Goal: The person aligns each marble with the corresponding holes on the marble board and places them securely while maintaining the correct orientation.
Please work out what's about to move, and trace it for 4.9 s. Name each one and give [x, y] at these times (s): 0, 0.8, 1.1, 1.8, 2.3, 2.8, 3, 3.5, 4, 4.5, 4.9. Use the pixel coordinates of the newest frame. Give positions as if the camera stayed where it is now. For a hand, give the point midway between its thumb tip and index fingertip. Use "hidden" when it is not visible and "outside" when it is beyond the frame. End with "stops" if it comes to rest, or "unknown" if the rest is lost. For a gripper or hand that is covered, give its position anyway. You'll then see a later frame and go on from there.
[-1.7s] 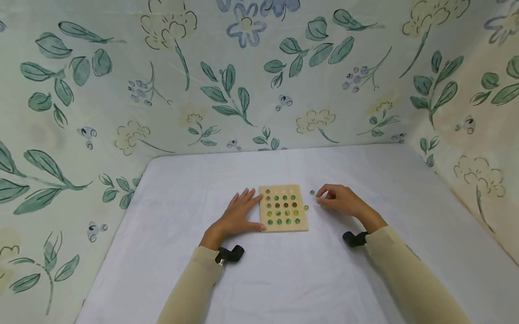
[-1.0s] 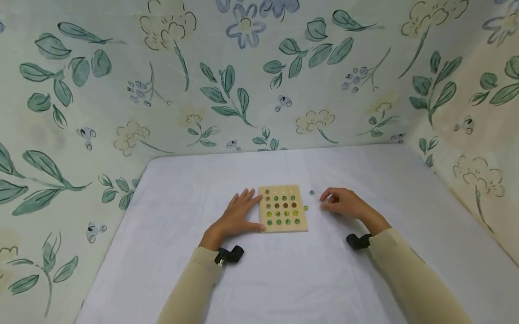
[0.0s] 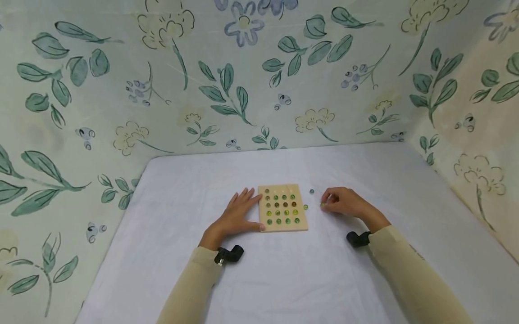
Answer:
yellow-green glass marble: [322, 205] [322, 204] [322, 202] [317, 197] [308, 192] [299, 186] [294, 185] [286, 184] [278, 187] stops
right hand: [327, 206] [328, 205] [327, 204] [322, 199] [313, 194] [303, 187] [299, 185] [290, 184] [282, 187] stops

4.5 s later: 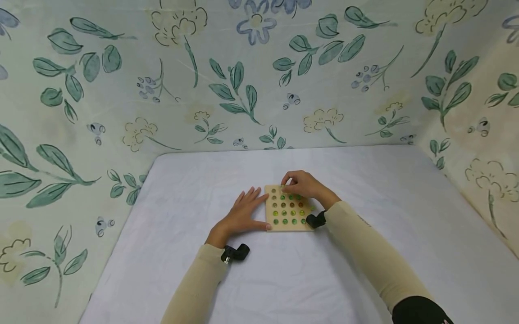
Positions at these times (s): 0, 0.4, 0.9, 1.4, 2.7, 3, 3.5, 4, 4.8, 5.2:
right hand: [286, 187] [287, 186] [286, 188] [286, 189] [296, 185] [306, 191] [313, 199] [317, 205] stops

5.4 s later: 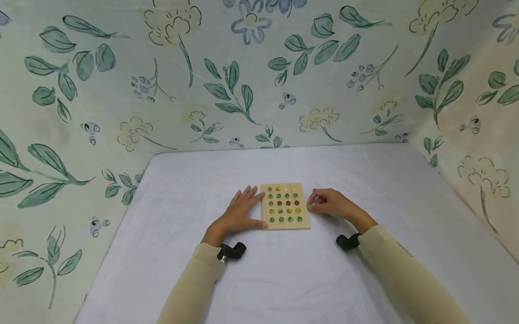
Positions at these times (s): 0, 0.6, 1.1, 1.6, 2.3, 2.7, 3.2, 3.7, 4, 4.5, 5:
yellow-green glass marble: [308, 206] [309, 205] [309, 201] [303, 195] [294, 188] [289, 187] stops
right hand: [313, 207] [314, 207] [313, 202] [306, 196] [297, 189] [293, 187] [292, 187] [291, 188] [291, 188] [294, 186] [301, 183]

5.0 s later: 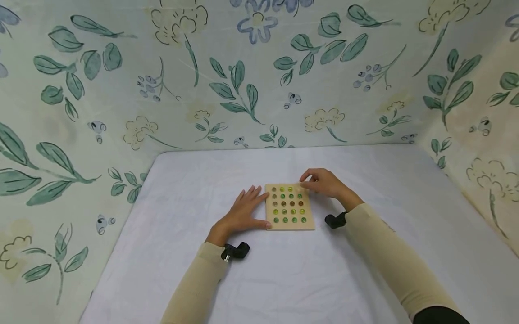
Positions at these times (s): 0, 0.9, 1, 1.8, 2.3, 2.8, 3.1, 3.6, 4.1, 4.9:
blue-green glass marble: hidden hidden hidden [319, 191] [318, 191] [319, 191] [319, 191] [319, 188] [309, 186] [301, 186]
right hand: [305, 184] [318, 186] [319, 186] [325, 191] [324, 192] [324, 193] [325, 191] [324, 189] [315, 185] [305, 186]

